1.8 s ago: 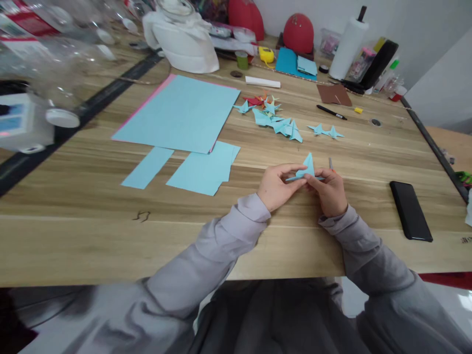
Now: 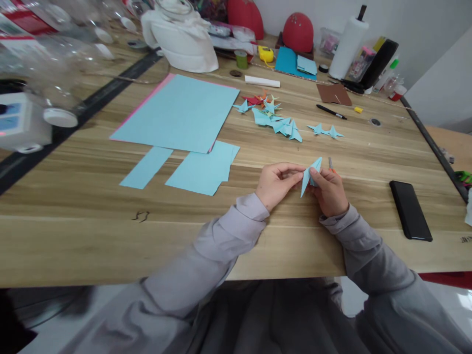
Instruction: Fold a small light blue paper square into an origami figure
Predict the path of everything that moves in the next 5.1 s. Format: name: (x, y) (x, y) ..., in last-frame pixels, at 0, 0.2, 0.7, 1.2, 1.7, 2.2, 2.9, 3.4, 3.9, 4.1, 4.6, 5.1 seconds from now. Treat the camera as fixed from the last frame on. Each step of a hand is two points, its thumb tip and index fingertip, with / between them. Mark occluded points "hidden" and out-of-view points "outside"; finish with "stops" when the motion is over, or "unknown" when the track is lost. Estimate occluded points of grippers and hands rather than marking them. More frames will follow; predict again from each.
left hand: (307, 175)/(307, 170) (305, 181)/(310, 170) (304, 180)/(311, 181) (310, 180)/(299, 178) (309, 178)/(290, 176) (308, 172)/(298, 171) (306, 174)/(299, 172) (309, 178)/(301, 170) (311, 177)/(302, 169) (311, 181)/(302, 171) (313, 182)/(303, 171) (312, 181)/(307, 164)
right hand: (310, 168)/(309, 179) (311, 167)/(311, 179) (307, 170)/(310, 183) (306, 173)/(307, 184) (304, 175)/(304, 185) (303, 175)/(306, 185) (303, 176)/(305, 185) (298, 182)/(301, 189) (304, 176)/(305, 185) (305, 175)/(305, 184) (305, 174)/(305, 184) (309, 172)/(309, 183)

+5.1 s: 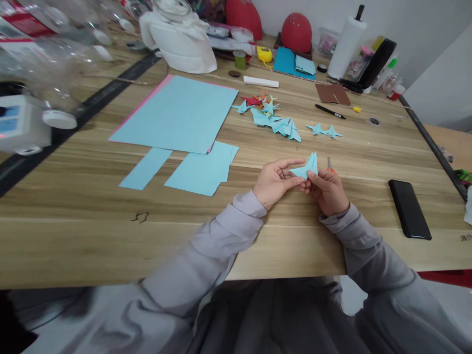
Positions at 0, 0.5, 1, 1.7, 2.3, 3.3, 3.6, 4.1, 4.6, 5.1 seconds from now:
left hand: (311, 180)/(306, 163) (307, 168)/(299, 173) (308, 168)/(301, 161) (303, 178)/(305, 170) (303, 176)/(302, 174) (307, 180)/(301, 168) (308, 178)/(302, 171) (308, 174)/(300, 170) (306, 174)/(300, 171) (307, 172)/(299, 165)

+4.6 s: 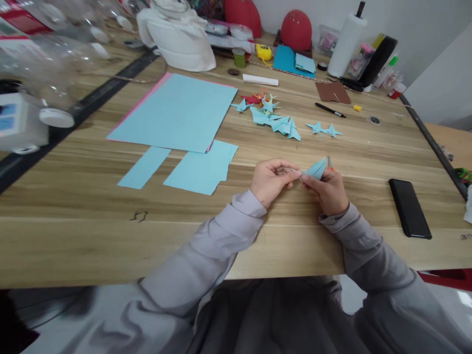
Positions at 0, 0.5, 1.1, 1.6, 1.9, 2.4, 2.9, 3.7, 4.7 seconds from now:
light blue origami figure: (316, 170) (316, 169) (314, 170) (315, 170) (315, 170) (315, 170) (311, 168) (315, 168) (309, 160)
left hand: (305, 173)/(299, 170) (306, 171)/(299, 164) (300, 165)/(296, 164) (301, 165)/(295, 160) (300, 165)/(297, 162) (297, 159)/(297, 160) (302, 169)/(298, 167) (310, 181)/(305, 170) (305, 165)/(300, 160)
right hand: (301, 177)/(303, 181) (302, 175)/(305, 179) (300, 177)/(303, 182) (301, 176)/(306, 180) (301, 176)/(306, 180) (301, 176)/(305, 180) (303, 173)/(304, 178) (305, 174)/(309, 183) (300, 163)/(301, 166)

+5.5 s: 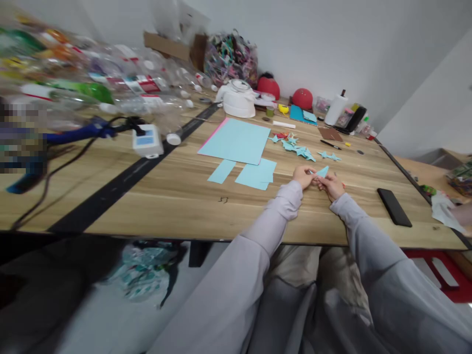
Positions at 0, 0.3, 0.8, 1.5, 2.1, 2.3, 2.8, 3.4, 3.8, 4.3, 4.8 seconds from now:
light blue origami figure: (321, 174) (319, 173) (314, 175) (314, 181) (302, 170) (304, 173) (311, 178) (314, 170) stops
left hand: (320, 177)/(318, 174) (317, 175)/(316, 173) (316, 173)/(315, 172) (314, 177)/(308, 180) (303, 161)/(301, 166) (304, 162)/(303, 168) (319, 172)/(310, 177) (320, 175)/(312, 174) (316, 168)/(311, 173) (320, 177)/(312, 178) (317, 173)/(312, 176)
right hand: (316, 178)/(318, 180) (317, 176)/(319, 180) (310, 180)/(314, 181) (306, 183)/(311, 183) (308, 176)/(310, 183) (314, 170)/(310, 179) (309, 177)/(311, 183) (317, 173)/(314, 178) stops

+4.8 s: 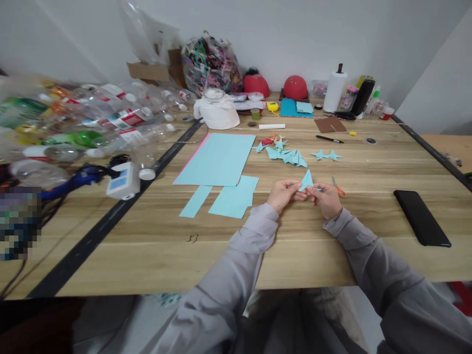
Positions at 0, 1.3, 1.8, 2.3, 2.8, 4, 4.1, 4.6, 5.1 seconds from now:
light blue origami figure: (307, 182) (310, 182) (302, 182) (299, 184) (298, 189) (301, 184) stops
left hand: (307, 182)/(304, 186) (307, 184)/(302, 188) (310, 187)/(304, 187) (308, 187)/(302, 188) (306, 185)/(300, 189) (310, 194)/(307, 181) (309, 194)/(306, 184) (308, 191)/(305, 184) (310, 189)/(306, 187)
right hand: (306, 186)/(308, 192) (306, 186)/(308, 190) (306, 188)/(308, 189) (306, 187)/(306, 191) (300, 195)/(304, 192) (308, 185)/(309, 185) stops

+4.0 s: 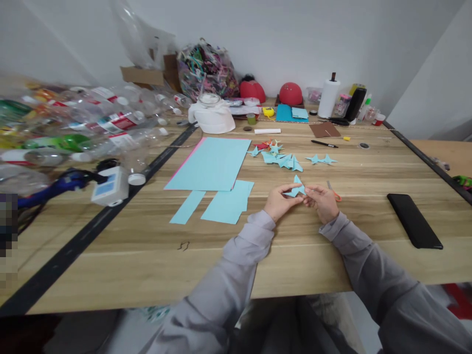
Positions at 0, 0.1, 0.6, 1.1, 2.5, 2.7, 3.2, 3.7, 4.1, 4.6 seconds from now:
left hand: (306, 198)/(302, 185) (305, 198)/(302, 188) (303, 195)/(300, 189) (305, 193)/(301, 192) (300, 192)/(296, 191) (299, 193)/(298, 192) (301, 193)/(292, 183) (301, 190)/(293, 182) (305, 194)/(297, 184) (302, 190)/(296, 185)
right hand: (303, 189)/(304, 189) (304, 189)/(304, 190) (303, 192)/(303, 190) (303, 190)/(303, 193) (305, 189)/(307, 189) (302, 190)/(307, 190) (297, 196)/(302, 196) (298, 197)/(303, 199) stops

